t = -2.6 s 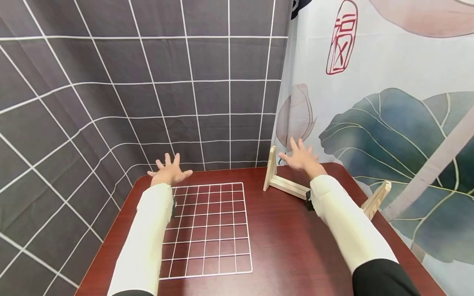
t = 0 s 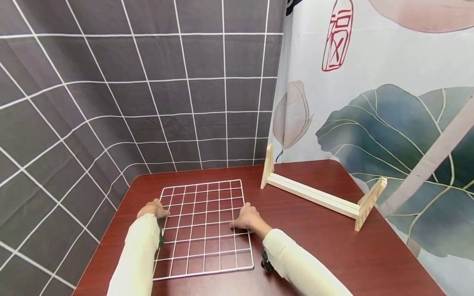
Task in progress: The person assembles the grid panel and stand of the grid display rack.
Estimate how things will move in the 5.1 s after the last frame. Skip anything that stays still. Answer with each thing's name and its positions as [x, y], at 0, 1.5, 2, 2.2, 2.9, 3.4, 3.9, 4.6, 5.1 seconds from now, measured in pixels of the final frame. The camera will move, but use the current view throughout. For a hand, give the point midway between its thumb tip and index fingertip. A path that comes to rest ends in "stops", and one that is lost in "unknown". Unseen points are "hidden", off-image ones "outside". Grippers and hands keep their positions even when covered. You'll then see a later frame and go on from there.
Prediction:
white wire grid panel: [202, 224] [205, 195] [210, 179] [209, 173] [213, 157] [211, 148] [212, 148] [212, 142] [211, 142]
left hand: [163, 213] [164, 173] [168, 159] [167, 152] [167, 136] [165, 129] [164, 130] [179, 129] [209, 142]
right hand: [240, 220] [248, 192] [255, 175] [256, 169] [261, 156] [260, 147] [260, 147] [260, 141] [258, 139]

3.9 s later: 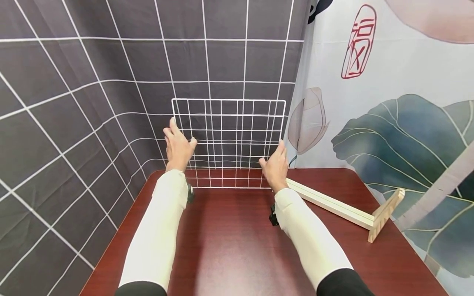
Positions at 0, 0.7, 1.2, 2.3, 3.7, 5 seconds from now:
white wire grid panel: [229, 148] [229, 142] [228, 142] [223, 143] [220, 143] [209, 144]
left hand: [185, 128] [199, 128] [226, 142] [228, 144] [222, 143] [212, 145]
right hand: [275, 149] [275, 143] [274, 142] [270, 145] [272, 145] [356, 161]

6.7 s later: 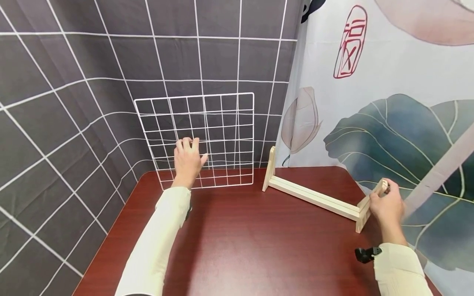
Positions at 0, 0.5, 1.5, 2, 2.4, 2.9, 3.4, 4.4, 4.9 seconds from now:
white wire grid panel: [201, 145] [203, 143] [205, 142] [209, 141] [211, 141] [210, 139] [211, 137] [219, 132] [227, 123]
wooden rack stand: [313, 197] [304, 193] [277, 187] [267, 186] [260, 185] [252, 186] [248, 186] [240, 187] [240, 186]
left hand: [204, 146] [206, 145] [209, 144] [211, 143] [213, 142] [213, 142] [214, 140] [222, 132] [231, 124]
right hand: [388, 188] [373, 179] [335, 165] [321, 161] [312, 159] [301, 159] [297, 158] [288, 158] [288, 159]

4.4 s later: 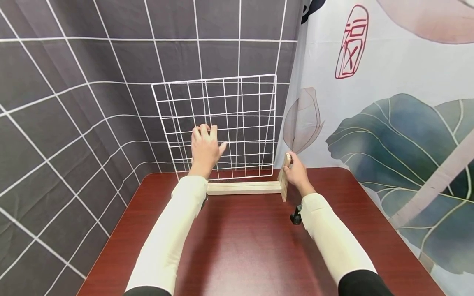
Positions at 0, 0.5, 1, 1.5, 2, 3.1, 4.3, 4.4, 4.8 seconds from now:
white wire grid panel: [220, 133] [228, 125] [234, 118] [235, 111] [238, 110] [239, 122] [239, 127] stops
left hand: [223, 134] [232, 126] [238, 121] [240, 114] [243, 113] [244, 122] [244, 128] stops
right hand: [290, 159] [290, 160] [290, 159] [290, 159] [290, 159] [290, 159] [297, 139] [297, 131] [291, 115]

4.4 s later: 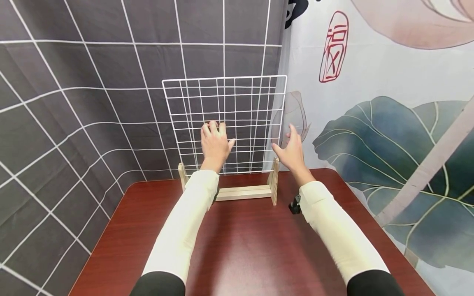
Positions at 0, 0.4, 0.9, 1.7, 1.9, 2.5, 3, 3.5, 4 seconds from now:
white wire grid panel: [226, 132] [226, 133] [228, 133] [230, 132] [229, 133] [230, 136] [229, 140] [230, 147] [229, 153]
left hand: [231, 132] [231, 132] [231, 133] [184, 116] [179, 116] [181, 119] [182, 124] [184, 133] [184, 139]
right hand: [284, 134] [278, 119] [280, 114] [281, 114] [279, 113] [280, 116] [279, 122] [278, 130] [276, 135]

